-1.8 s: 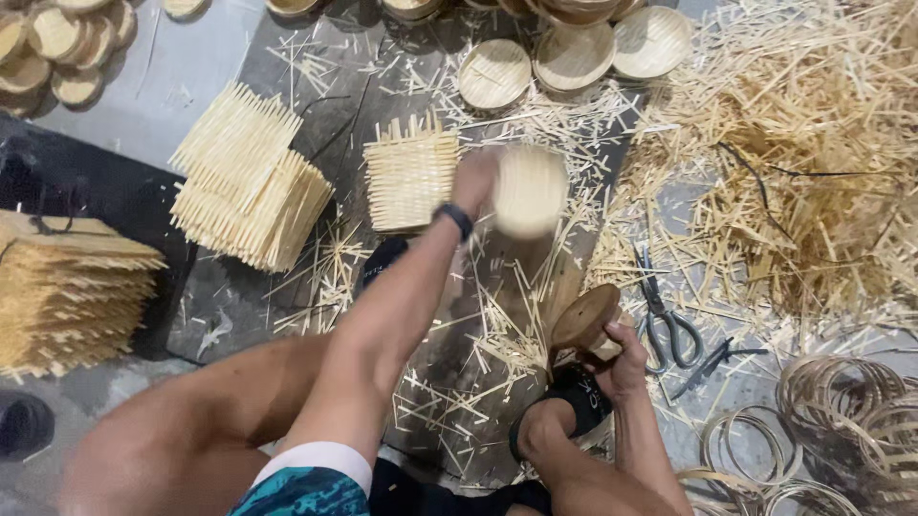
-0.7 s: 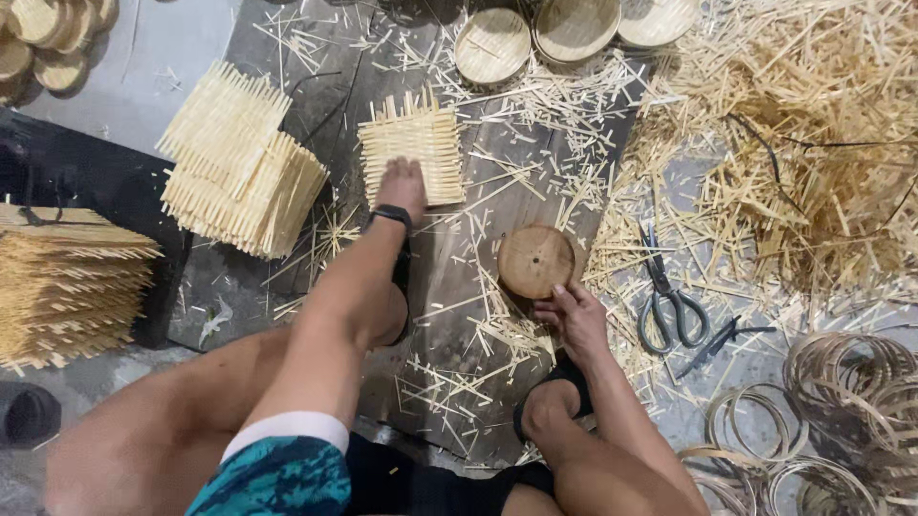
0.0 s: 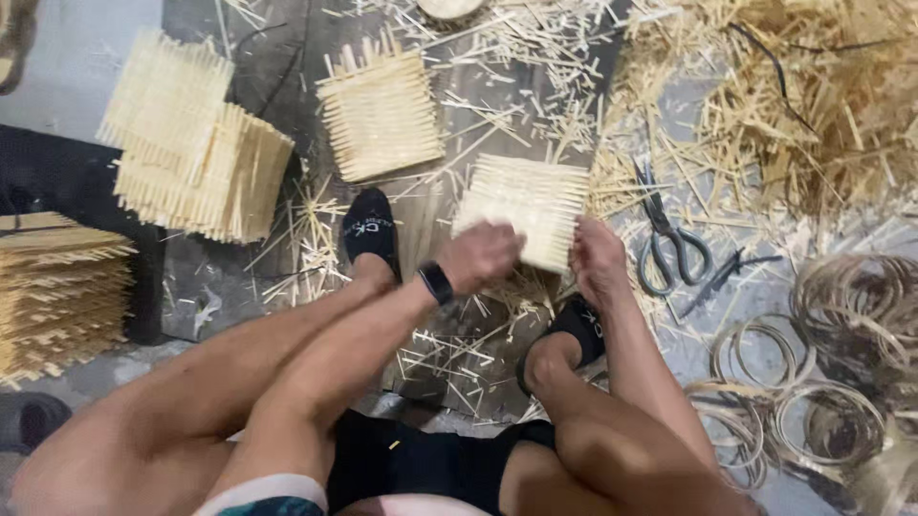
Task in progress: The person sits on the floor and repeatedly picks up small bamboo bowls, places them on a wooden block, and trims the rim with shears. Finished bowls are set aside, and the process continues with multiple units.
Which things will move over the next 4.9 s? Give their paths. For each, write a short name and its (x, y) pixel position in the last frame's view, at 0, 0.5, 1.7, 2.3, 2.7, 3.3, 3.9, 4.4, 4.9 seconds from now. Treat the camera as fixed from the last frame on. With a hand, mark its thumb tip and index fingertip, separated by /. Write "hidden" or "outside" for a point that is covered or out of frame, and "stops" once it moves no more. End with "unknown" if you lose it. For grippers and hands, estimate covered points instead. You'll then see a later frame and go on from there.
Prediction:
woven bamboo mat: (522, 211) (593, 215) (564, 303) stops
thin bamboo rim ring: hidden hidden (786, 491) outside (606, 455) (598, 351) (588, 244) (578, 257) (571, 232)
left hand: (509, 244)/(521, 238) (560, 205)/(545, 196) (713, 415)/(746, 415) (630, 378)/(626, 482) (567, 257)/(619, 317) (603, 239)/(579, 263) (545, 221)/(539, 207) (538, 233)/(526, 226) (528, 208)/(521, 205)
right hand: (580, 222)/(568, 221) (627, 218)/(633, 215) outside/(883, 491) outside (623, 373)/(640, 355) (717, 294)/(646, 313) (639, 240)/(650, 230) (628, 256)/(638, 252) (620, 226)/(629, 222)

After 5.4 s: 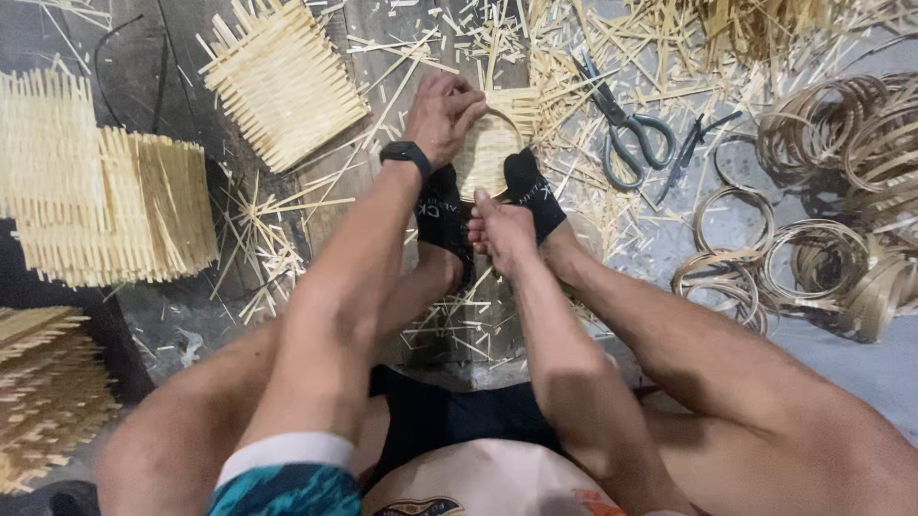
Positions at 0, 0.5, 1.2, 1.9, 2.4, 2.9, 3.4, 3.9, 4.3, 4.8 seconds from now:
round wooden mold block: hidden hidden (507, 121) (531, 132) (508, 147) (513, 150) (528, 155) (529, 153) (526, 160) (523, 154)
woven bamboo mat: (488, 149) (487, 131) (503, 142) (544, 91) (516, 103) (519, 111) (533, 117) (530, 114) (525, 119) (519, 117)
thin bamboo rim ring: (483, 148) (485, 129) (506, 129) (528, 129) (504, 142) (508, 149) (525, 153) stops
large metal shears: (620, 123) (620, 123) (620, 123) (645, 150) (596, 162) (601, 167) (591, 171) (584, 154) (576, 152) (573, 143)
left hand: (485, 104)/(480, 93) (492, 70)/(470, 86) (490, 138)/(488, 132) (546, 161)/(504, 106) (519, 179)/(504, 127) (529, 180)/(504, 132) (554, 181)/(511, 142) (527, 191)/(522, 129) (513, 195)/(539, 141) (537, 189)/(547, 145)
right hand: (482, 176)/(478, 199) (508, 115)/(511, 124) (704, 93)/(729, 85) (669, 185)/(680, 163) (604, 188)/(622, 200) (599, 197)/(618, 206) (626, 194)/(646, 183) (611, 181)/(648, 161) (618, 175)/(645, 157) (623, 164)/(643, 146)

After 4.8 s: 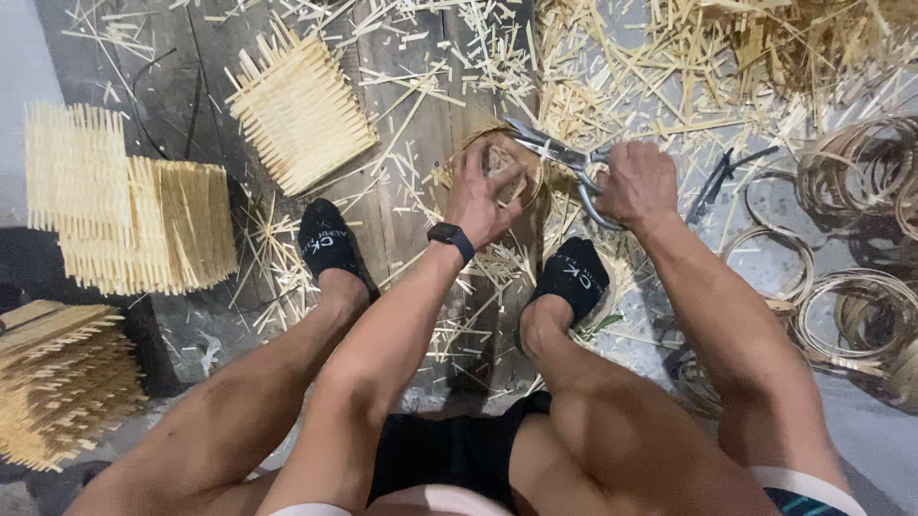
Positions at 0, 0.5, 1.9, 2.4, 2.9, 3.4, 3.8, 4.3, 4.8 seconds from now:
round wooden mold block: (501, 169) (505, 173) (498, 176) (498, 183) (515, 191) (505, 185) (517, 190) (529, 186) (567, 198)
woven bamboo mat: (493, 136) (496, 134) (497, 145) (510, 151) (512, 150) (513, 149) (510, 147) (506, 155) outside
thin bamboo rim ring: (498, 169) (499, 170) (496, 176) (504, 183) (515, 191) (505, 186) (510, 185) (509, 173) outside
large metal shears: (571, 159) (571, 158) (580, 163) (623, 151) (663, 159) stops
left hand: (515, 203)/(523, 162) (515, 207)/(500, 140) (513, 217)/(513, 165) (500, 182)/(489, 147) (503, 153)/(504, 148) (477, 210)/(475, 200) (481, 195)/(483, 171) (502, 133)/(495, 131) (424, 39)/(450, 48)
right hand: (604, 182)/(625, 165) (600, 182)/(619, 168) (595, 192)/(625, 182) (615, 184)/(645, 174) (539, 180)/(544, 181) (540, 191)/(542, 201) (562, 184)/(552, 196) (536, 190)/(537, 196) (587, 188)/(579, 194)

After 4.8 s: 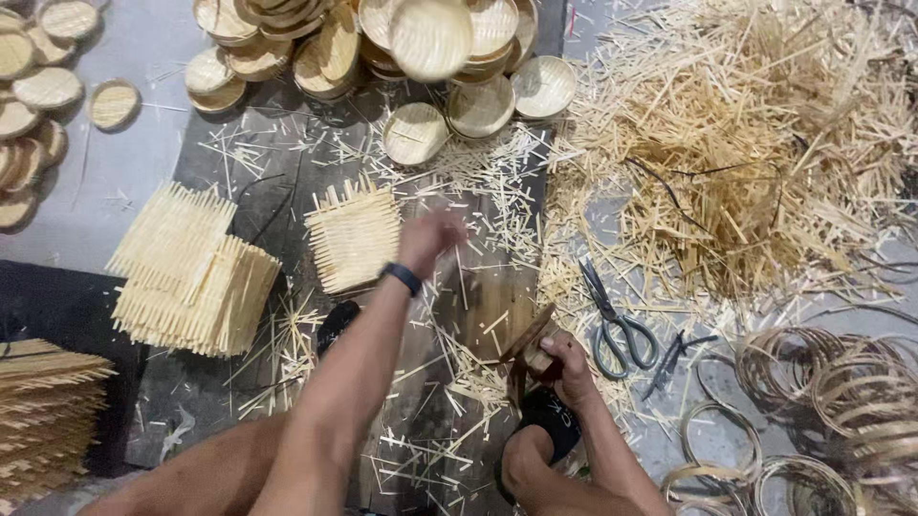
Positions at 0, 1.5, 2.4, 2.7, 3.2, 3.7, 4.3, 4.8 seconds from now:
woven bamboo mat: (354, 238) (501, 333) (501, 342) stops
thin bamboo rim ring: hidden hidden (716, 457) (716, 458) (614, 373) (559, 364) (565, 445) (516, 341)
left hand: (445, 211)/(461, 220) (496, 386)/(497, 366) (424, 314)/(400, 292) (419, 297)/(394, 273) (544, 319)/(558, 304) (559, 300)/(569, 294) (521, 282)/(542, 346) (464, 260)/(499, 284)
right hand: (547, 339)/(541, 343) (527, 343)/(532, 330) (640, 410)/(664, 406) (669, 454)/(675, 454) (679, 381)/(663, 374) (582, 419)/(546, 390) (542, 357)/(556, 349) (571, 304)/(562, 298)

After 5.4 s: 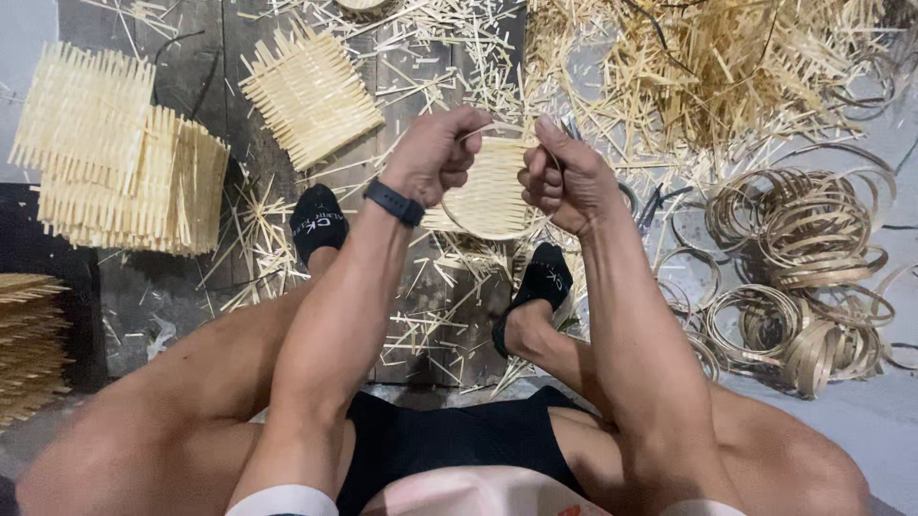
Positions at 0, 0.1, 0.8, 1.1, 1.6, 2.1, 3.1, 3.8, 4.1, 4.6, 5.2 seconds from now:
woven bamboo mat: (485, 188) (485, 188) (485, 188) (485, 188) (485, 188) (485, 188) (489, 180) (486, 180) (512, 181) (511, 152) (519, 133)
thin bamboo rim ring: (495, 183) (501, 187) (475, 189) (475, 189) (476, 194) (477, 193) (484, 190) (481, 186) (490, 193) (485, 188) (497, 176)
large metal shears: (571, 132) (571, 132) (571, 132) (571, 132) (571, 132) (571, 132) (571, 132) (571, 132) (571, 132) (571, 132) (666, 113)
left hand: (477, 114)/(473, 133) (481, 115)/(469, 138) (435, 183)/(431, 176) (436, 183)/(430, 174) (439, 183)/(431, 173) (449, 169)/(438, 162) (495, 148)/(486, 160) (458, 158)/(449, 148) (486, 177)/(489, 156) (480, 224)/(459, 185) (500, 212)/(504, 176)
right hand: (550, 118)/(545, 171) (545, 121)/(548, 176) (511, 188)/(517, 185) (511, 191)/(517, 188) (512, 190)/(518, 189) (520, 183)/(523, 183) (514, 175)/(515, 191) (504, 146)/(507, 158) (668, 210)/(682, 193) (617, 282)/(624, 282) (585, 237)/(599, 220)

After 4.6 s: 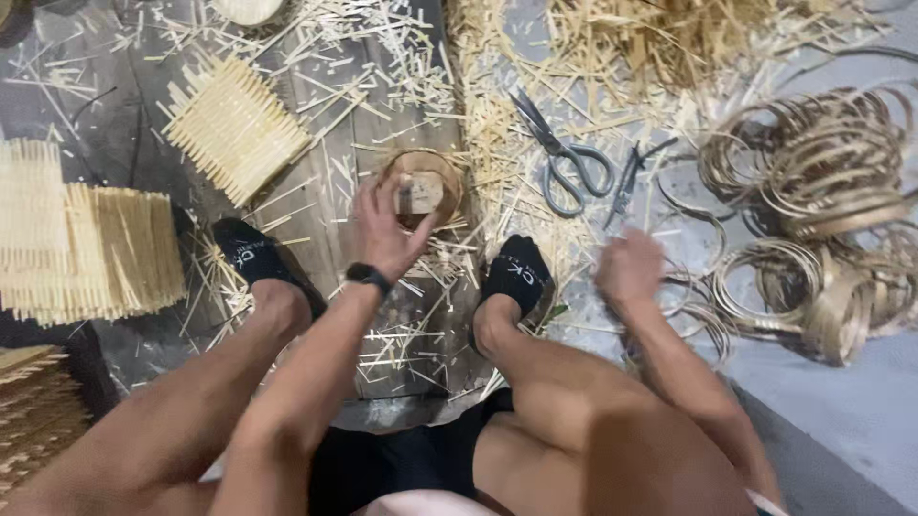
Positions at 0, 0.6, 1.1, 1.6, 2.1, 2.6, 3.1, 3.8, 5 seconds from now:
large metal shears: (559, 155) (562, 163) (507, 186) (524, 176) (509, 174) (507, 174) (492, 172) (498, 168) (504, 179)
left hand: (434, 222)/(403, 186) (452, 207)/(446, 169) (455, 203)/(428, 165) (448, 203)/(432, 164) (442, 204)/(410, 158) (435, 212)/(429, 159) (452, 208)/(449, 168) (446, 211)/(425, 157) (443, 227)/(447, 197)
right hand: (605, 255)/(612, 254) (562, 211)/(577, 189) (522, 205)/(546, 187) (539, 198)/(562, 190) (536, 187)/(549, 173) (530, 194)/(552, 176) (526, 190)/(546, 177) (518, 191)/(547, 167) (535, 195)/(545, 187)

